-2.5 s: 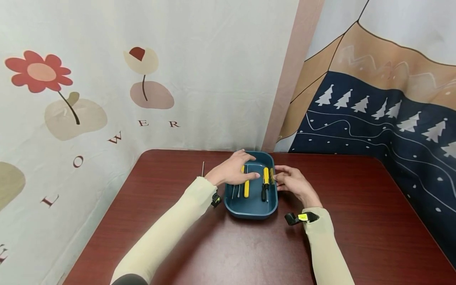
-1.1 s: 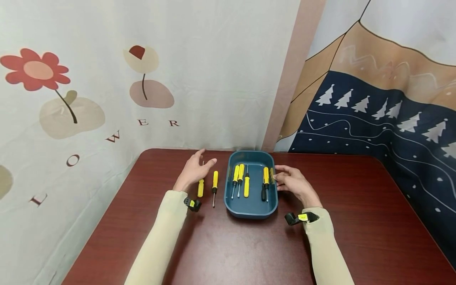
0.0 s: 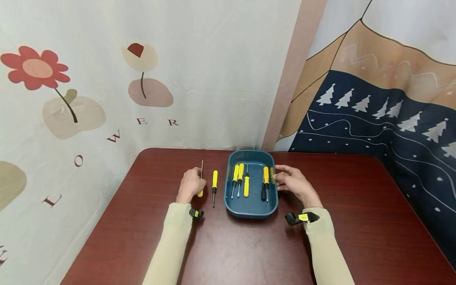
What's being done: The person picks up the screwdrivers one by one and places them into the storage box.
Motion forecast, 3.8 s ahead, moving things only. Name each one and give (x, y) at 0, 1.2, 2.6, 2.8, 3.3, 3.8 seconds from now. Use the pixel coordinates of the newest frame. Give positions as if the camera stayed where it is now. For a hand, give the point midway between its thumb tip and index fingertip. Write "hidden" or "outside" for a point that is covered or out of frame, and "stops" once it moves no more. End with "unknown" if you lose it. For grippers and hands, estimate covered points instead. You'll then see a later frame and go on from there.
yellow-handled screwdriver with long shaft: (202, 178) (203, 178) (216, 173) (218, 173) (224, 171) (231, 172)
left hand: (196, 174) (197, 174) (208, 169) (210, 169) (216, 168) (223, 167)

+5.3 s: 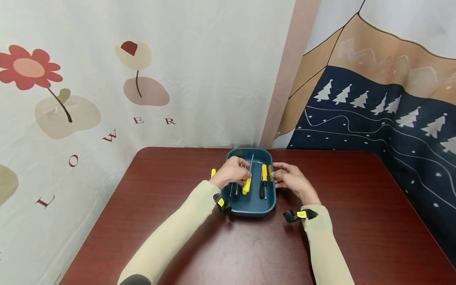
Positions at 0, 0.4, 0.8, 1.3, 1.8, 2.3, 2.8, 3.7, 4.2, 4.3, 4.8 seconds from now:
yellow-handled screwdriver with long shaft: (249, 177) (251, 179) (254, 180) (258, 185) (257, 188) (259, 189) (258, 188) stops
left hand: (245, 172) (247, 172) (250, 172) (253, 180) (254, 182) (255, 183) (257, 182) (255, 167) (247, 163) (245, 162) (228, 156)

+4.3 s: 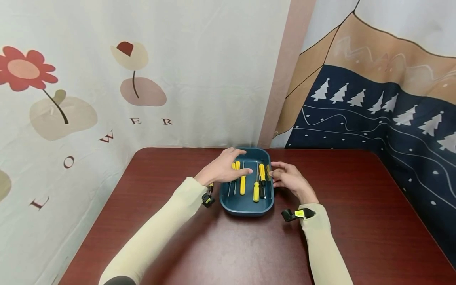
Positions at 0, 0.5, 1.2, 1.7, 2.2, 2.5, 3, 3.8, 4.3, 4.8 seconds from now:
yellow and black screwdriver: (211, 186) (211, 186) (211, 186) (211, 186) (204, 184) (205, 184) (200, 182) (198, 172) (198, 170) (202, 169)
left hand: (243, 162) (226, 156) (206, 160) (206, 169) (206, 175) (206, 175) (205, 175) (205, 165) (209, 161) (216, 161)

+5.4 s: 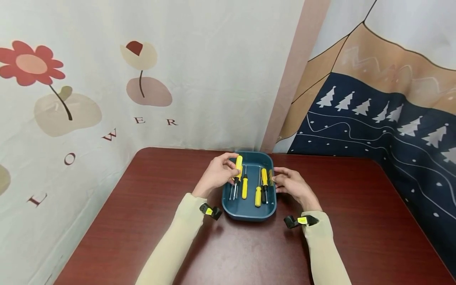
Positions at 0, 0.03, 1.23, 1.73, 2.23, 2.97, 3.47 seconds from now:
yellow and black screwdriver: (238, 175) (238, 175) (252, 179) (253, 180) (253, 185) (253, 187) hidden
left hand: (234, 164) (234, 164) (251, 168) (250, 175) (252, 177) (252, 180) unknown

